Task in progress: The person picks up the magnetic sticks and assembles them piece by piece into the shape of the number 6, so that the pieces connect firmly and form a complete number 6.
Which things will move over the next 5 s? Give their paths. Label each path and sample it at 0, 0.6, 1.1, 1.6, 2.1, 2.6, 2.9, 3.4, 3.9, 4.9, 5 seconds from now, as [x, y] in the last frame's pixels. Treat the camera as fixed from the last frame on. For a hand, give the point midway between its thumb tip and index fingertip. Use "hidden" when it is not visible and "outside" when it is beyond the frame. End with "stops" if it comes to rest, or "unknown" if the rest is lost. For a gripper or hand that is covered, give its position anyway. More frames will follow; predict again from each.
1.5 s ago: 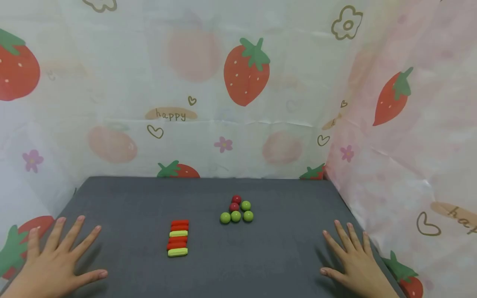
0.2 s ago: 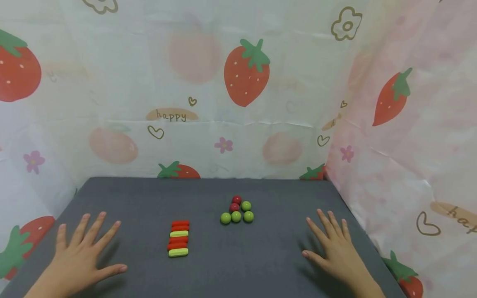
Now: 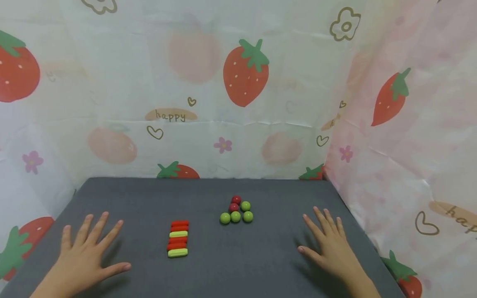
yellow magnetic stick: [177, 252] [177, 252] [177, 252] [177, 252] [177, 252] [177, 252] [178, 252] [177, 254] [181, 247] [214, 227] [217, 227]
left hand: [132, 235] [148, 234] [162, 233] [170, 234] [172, 241] [176, 247] [176, 247] [176, 248] [179, 242] [210, 223] [213, 223]
right hand: [294, 226] [281, 216] [267, 212] [256, 208] [249, 208] [246, 209] [245, 210] [244, 211] [245, 212] [241, 218] [241, 219]

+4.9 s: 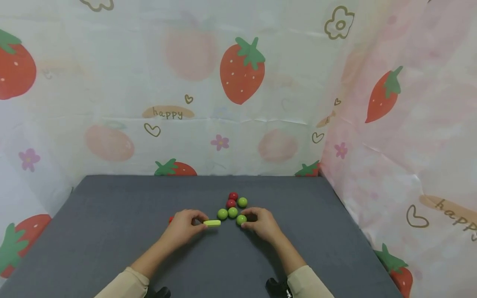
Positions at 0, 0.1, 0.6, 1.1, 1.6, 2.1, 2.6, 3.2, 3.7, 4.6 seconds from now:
yellow magnetic stick: [212, 223] [214, 223] [224, 223] [228, 224] [229, 224] [232, 223] [235, 223] [235, 223] [235, 223] [231, 223]
green magnetic ball: [222, 214] [222, 214] [222, 214] [222, 214] [222, 214] [222, 214] [223, 213] [223, 213] [221, 215] [218, 223]
left hand: [208, 219] [211, 219] [220, 218] [224, 219] [224, 217] [227, 217] [222, 210] [223, 208] [222, 210] [219, 219]

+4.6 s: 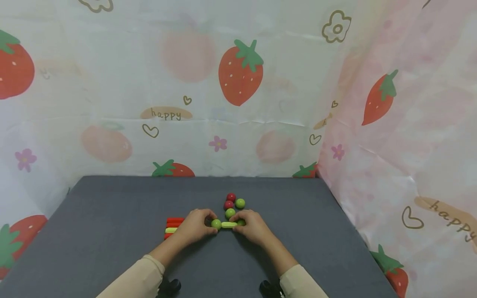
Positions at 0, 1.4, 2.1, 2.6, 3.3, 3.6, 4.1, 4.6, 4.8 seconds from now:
red magnetic stick: [173, 242] [173, 242] [173, 242] [175, 243] [173, 245] [173, 245] [175, 244] [186, 238] [192, 236]
left hand: [217, 220] [198, 219] [180, 233] [179, 236] [176, 239] [177, 241] [179, 239] [188, 233] [193, 231]

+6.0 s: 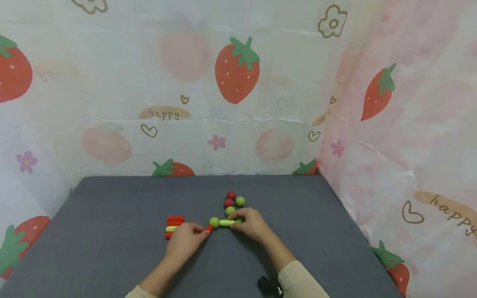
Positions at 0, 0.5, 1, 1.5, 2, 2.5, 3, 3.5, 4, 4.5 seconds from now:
green magnetic ball: [230, 211] [230, 211] [230, 211] [230, 211] [230, 212] [230, 212] [230, 210] [227, 221] [219, 239] [215, 249]
right hand: [227, 218] [227, 217] [228, 217] [229, 213] [230, 205] [228, 206] [228, 205] [226, 215] [218, 231] [215, 241]

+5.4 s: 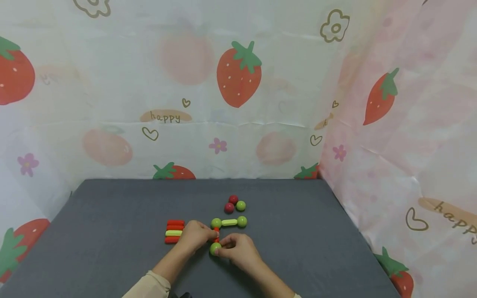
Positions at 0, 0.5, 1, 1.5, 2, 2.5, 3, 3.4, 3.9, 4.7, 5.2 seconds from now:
red magnetic stick: [173, 240] [173, 240] [173, 240] [173, 240] [173, 240] [173, 240] [174, 241] [175, 241] [176, 243] [181, 244] [185, 249]
left hand: [215, 230] [215, 230] [214, 229] [203, 225] [184, 230] [173, 233] [174, 236] [175, 237] [177, 238] [181, 239] [185, 243]

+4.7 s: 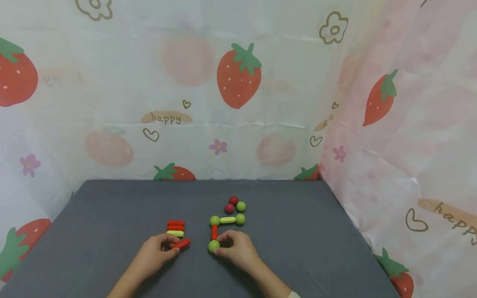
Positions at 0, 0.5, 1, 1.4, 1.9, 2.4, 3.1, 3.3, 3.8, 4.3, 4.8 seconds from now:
red magnetic stick: [181, 244] [185, 249] [190, 252] [195, 252] [199, 253] [200, 252] [207, 253] stops
left hand: [182, 239] [185, 244] [190, 247] [196, 248] [198, 248] [199, 248] [207, 252] stops
right hand: [215, 240] [213, 237] [211, 234] [210, 235] [210, 235] [210, 234] [210, 234] [210, 234] [209, 233] [226, 204] [236, 196]

